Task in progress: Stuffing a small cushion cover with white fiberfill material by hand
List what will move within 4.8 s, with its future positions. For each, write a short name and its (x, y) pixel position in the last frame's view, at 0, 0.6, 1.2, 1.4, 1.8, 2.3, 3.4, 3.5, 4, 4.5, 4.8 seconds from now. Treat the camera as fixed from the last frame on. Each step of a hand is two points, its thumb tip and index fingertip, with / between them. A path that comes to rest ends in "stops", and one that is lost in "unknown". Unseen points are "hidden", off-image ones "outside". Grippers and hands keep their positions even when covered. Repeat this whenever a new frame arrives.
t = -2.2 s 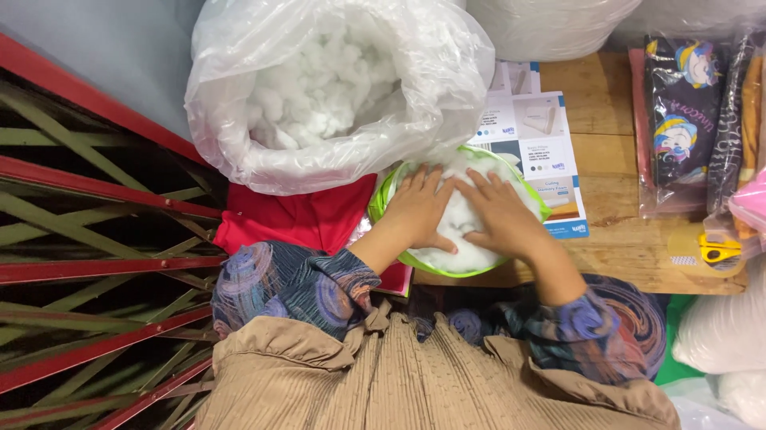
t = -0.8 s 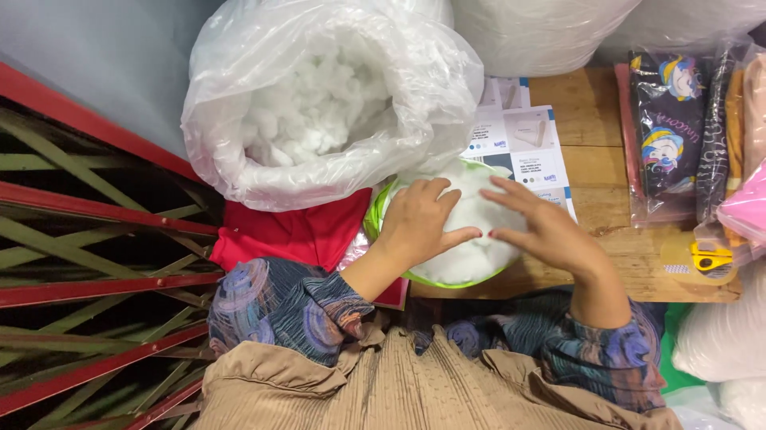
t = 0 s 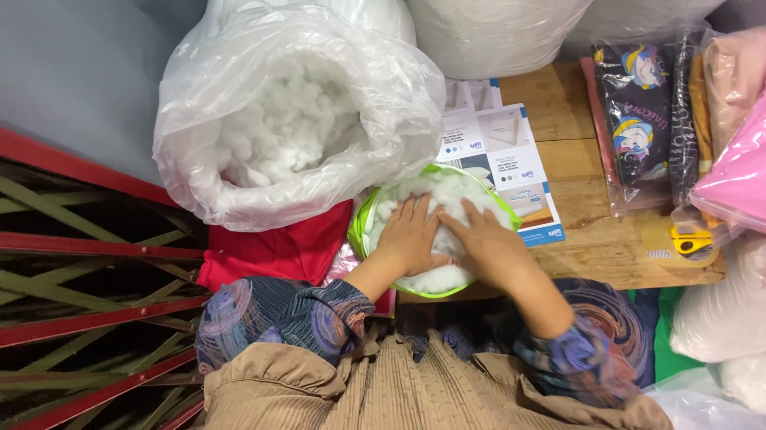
left hand: (448, 260)/(436, 207) (440, 249)/(426, 192) (438, 250)/(434, 196) (442, 248)/(433, 201) (371, 222)/(363, 215) (374, 226)/(371, 222) (360, 228)/(361, 227) (363, 231)/(362, 229) (384, 225)/(381, 203) (423, 248)/(416, 197) (402, 241)/(406, 195)
right hand: (465, 261)/(443, 214) (442, 225)/(441, 190) (455, 222)/(453, 192) (447, 222)/(441, 190) (379, 235)/(377, 201) (383, 253)/(375, 223) (380, 256)/(373, 223) (379, 254)/(375, 224) (419, 231)/(408, 208) (428, 232)/(424, 199) (433, 226)/(427, 191)

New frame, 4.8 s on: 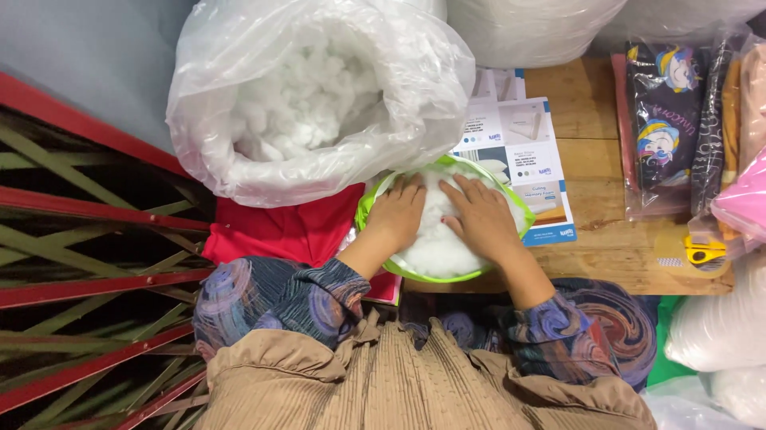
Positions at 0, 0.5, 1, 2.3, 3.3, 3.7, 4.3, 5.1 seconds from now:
left hand: (412, 233)/(419, 187) (447, 270)/(447, 195) (414, 259)/(435, 201) (481, 236)/(498, 214) (440, 242)/(417, 215) (437, 220)/(431, 195) (452, 257)/(435, 197) (407, 241)/(428, 204)
right hand: (446, 220)/(443, 184) (456, 278)/(452, 206) (468, 250)/(453, 202) (550, 218)/(543, 214) (447, 209)/(447, 194) (460, 201)/(457, 181) (451, 213)/(444, 191) (472, 251)/(460, 199)

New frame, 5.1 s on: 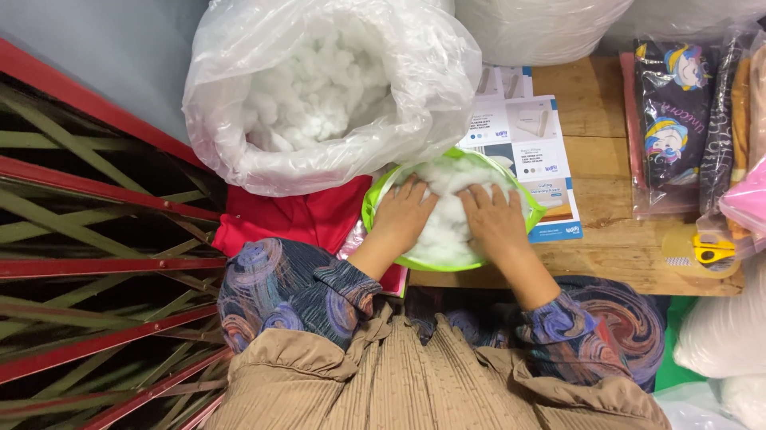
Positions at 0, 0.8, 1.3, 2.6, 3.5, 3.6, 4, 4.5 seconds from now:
left hand: (411, 232)/(433, 195) (448, 208)/(451, 171) (431, 212)/(426, 192) (445, 206)/(448, 176) (425, 249)/(435, 188) (421, 246)/(431, 186) (443, 260)/(439, 197) (437, 240)/(426, 194)
right hand: (476, 243)/(465, 191) (460, 193)/(451, 156) (461, 206)/(452, 172) (458, 199)/(453, 169) (451, 248)/(446, 190) (459, 244)/(451, 190) (462, 243)/(455, 195) (434, 211)/(430, 181)

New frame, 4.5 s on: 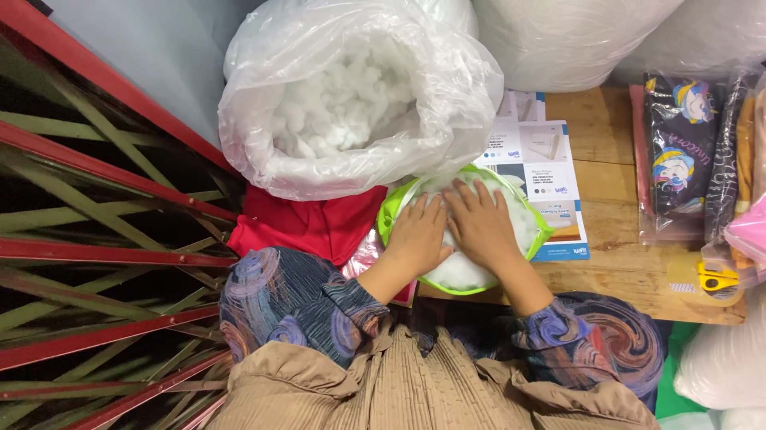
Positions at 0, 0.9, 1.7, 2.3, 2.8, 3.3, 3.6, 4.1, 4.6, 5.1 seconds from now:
left hand: (450, 251)/(441, 206) (464, 216)/(460, 212) (457, 215)/(450, 197) (433, 263)/(441, 201) (447, 257)/(449, 203) (456, 209)/(452, 208) (442, 227)/(438, 195) (464, 227)/(466, 209) (439, 264)/(444, 219) (456, 247)/(458, 217)
right hand: (449, 222)/(446, 193) (475, 193)/(469, 170) (471, 215)/(474, 180) (457, 266)/(456, 208) (469, 259)/(467, 206) (464, 218)/(453, 189) (469, 212)/(463, 189) (493, 231)/(486, 200) (468, 269)/(462, 215) (482, 258)/(471, 212)

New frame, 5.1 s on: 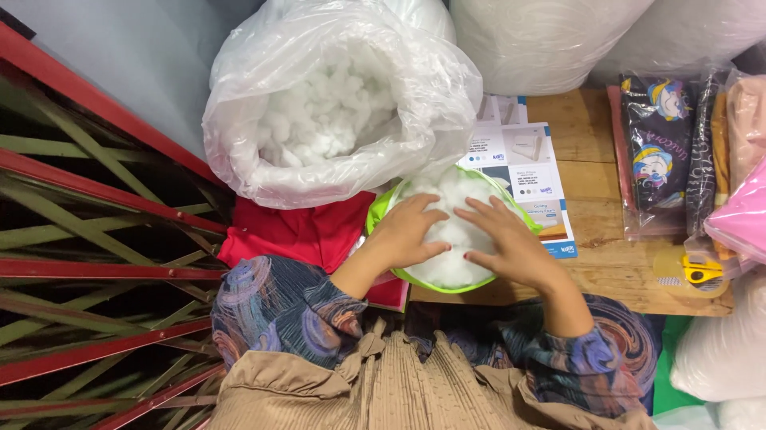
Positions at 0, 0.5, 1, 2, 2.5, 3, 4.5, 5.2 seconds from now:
clump of white fiberfill: hidden hidden hidden hidden hidden hidden (444, 178) (467, 199)
left hand: (443, 248)/(444, 219) (424, 233)/(428, 206) (429, 233)/(423, 216) (490, 330)/(499, 298) outside/(366, 422) (312, 254)/(309, 252) (432, 189)/(435, 159) (456, 213)/(454, 193)
right hand: (469, 259)/(456, 214) (441, 223)/(436, 196) (457, 216)/(453, 196) (459, 248)/(452, 206) (380, 249)/(366, 208) (315, 159)/(294, 128) (459, 196)/(473, 165) (480, 197)/(482, 198)

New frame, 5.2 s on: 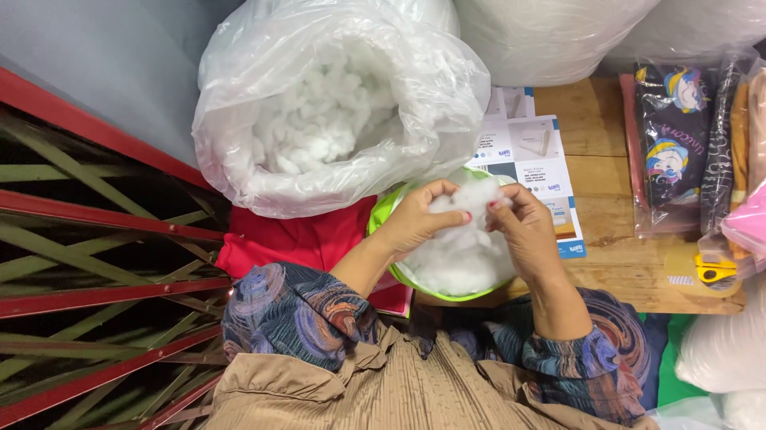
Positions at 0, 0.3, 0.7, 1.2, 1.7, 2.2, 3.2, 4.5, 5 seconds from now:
clump of white fiberfill: (476, 203) (477, 209) (480, 205) (474, 202) (476, 207) (492, 204) (463, 210) (445, 209) hidden
left hand: (466, 218)/(462, 197) (455, 206)/(456, 197) (432, 209)/(453, 173) (454, 220)/(459, 184) (455, 204)/(456, 197) (437, 220)/(457, 179) (473, 233)/(467, 178) (425, 225)/(416, 209) (431, 240)/(432, 231)
right hand: (490, 200)/(492, 201) (513, 195)/(514, 198) (524, 190)/(532, 192) (485, 209)/(498, 176) (475, 220)/(486, 186) (508, 202)/(530, 191) (478, 231)/(472, 180) (461, 232)/(455, 209) (446, 256)/(443, 220)

